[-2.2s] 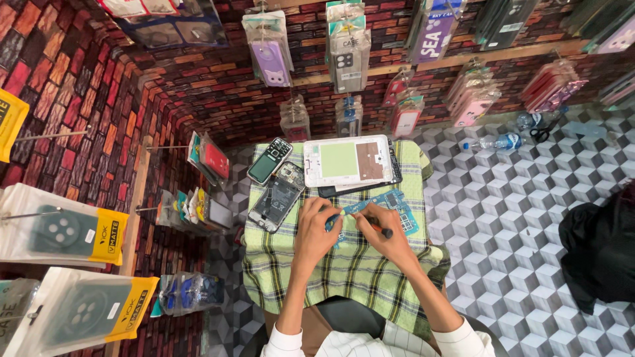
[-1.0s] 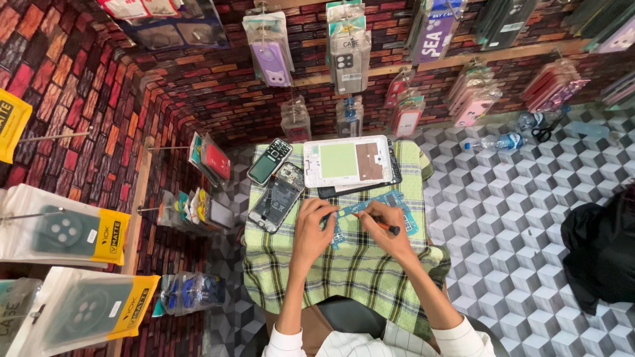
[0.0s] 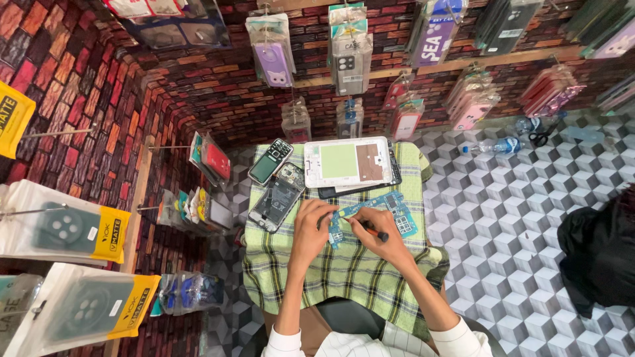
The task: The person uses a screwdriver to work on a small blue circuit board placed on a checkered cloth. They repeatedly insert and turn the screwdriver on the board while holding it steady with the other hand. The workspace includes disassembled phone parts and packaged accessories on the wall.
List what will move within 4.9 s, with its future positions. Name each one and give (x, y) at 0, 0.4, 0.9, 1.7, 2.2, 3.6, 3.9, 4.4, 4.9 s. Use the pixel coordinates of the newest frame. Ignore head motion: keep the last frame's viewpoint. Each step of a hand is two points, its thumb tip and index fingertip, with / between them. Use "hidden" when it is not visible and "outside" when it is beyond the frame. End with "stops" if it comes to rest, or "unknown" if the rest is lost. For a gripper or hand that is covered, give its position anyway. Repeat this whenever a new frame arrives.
black and orange screwdriver: (369, 229) (368, 231) (381, 223) (375, 233) stops
right hand: (351, 221)/(354, 226) (349, 222)/(355, 226) (362, 216)/(362, 213) (357, 226)/(358, 229) (354, 231)/(353, 232) (354, 232)/(351, 232) (350, 237)/(351, 234) (350, 234)/(349, 232) (353, 232)/(351, 232)

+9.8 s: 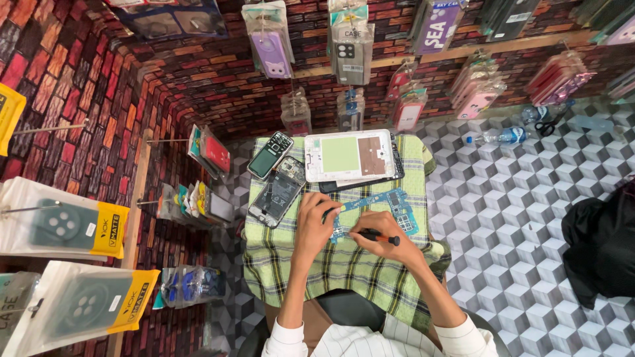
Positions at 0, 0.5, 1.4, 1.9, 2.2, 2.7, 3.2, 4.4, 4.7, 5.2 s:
right hand: (353, 238)/(354, 235) (352, 236)/(354, 235) (343, 240)/(346, 238) (351, 236)/(355, 234) (349, 235)/(353, 233) (352, 235)/(355, 234) (349, 242)/(350, 237) (345, 243)/(347, 239) (351, 228)/(352, 223) (353, 218)/(351, 210)

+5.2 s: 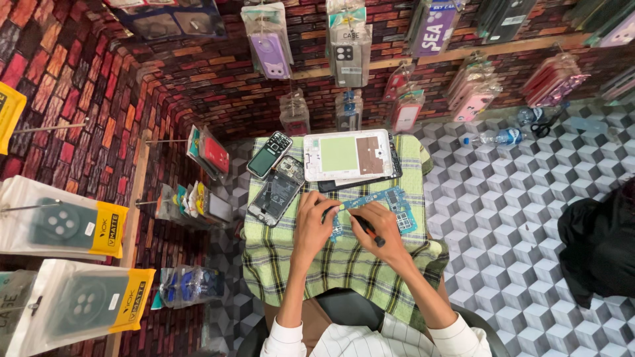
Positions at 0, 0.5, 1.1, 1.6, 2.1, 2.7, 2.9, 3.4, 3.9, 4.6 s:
black and orange screwdriver: (367, 228) (370, 227) (368, 231) (366, 232) (367, 231) (356, 242) (355, 242) (366, 229) stops
right hand: (352, 218)/(351, 211) (354, 220)/(359, 214) (352, 226)/(360, 223) (356, 220)/(361, 225) (353, 221)/(357, 221) (346, 234)/(348, 228) (346, 232)/(347, 226) (349, 217)/(357, 221) (352, 212)/(359, 218) (349, 219)/(355, 220)

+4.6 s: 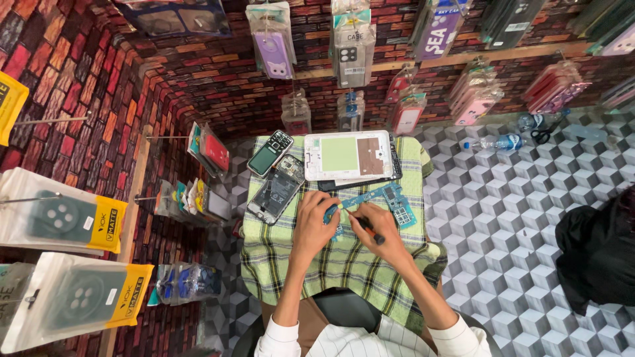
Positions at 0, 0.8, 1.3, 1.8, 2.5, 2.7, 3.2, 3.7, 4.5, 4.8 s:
black and orange screwdriver: (367, 227) (365, 228) (370, 226) (367, 232) (380, 226) (382, 226) (374, 226) (372, 224) (361, 236) (362, 235)
right hand: (351, 219)/(356, 219) (350, 216)/(359, 220) (355, 213)/(362, 221) (353, 223)/(357, 222) (363, 212)/(368, 218) (365, 213)/(368, 218) (359, 217)/(360, 207) (357, 218)/(358, 215) (349, 226)/(353, 225) (350, 226)/(353, 223)

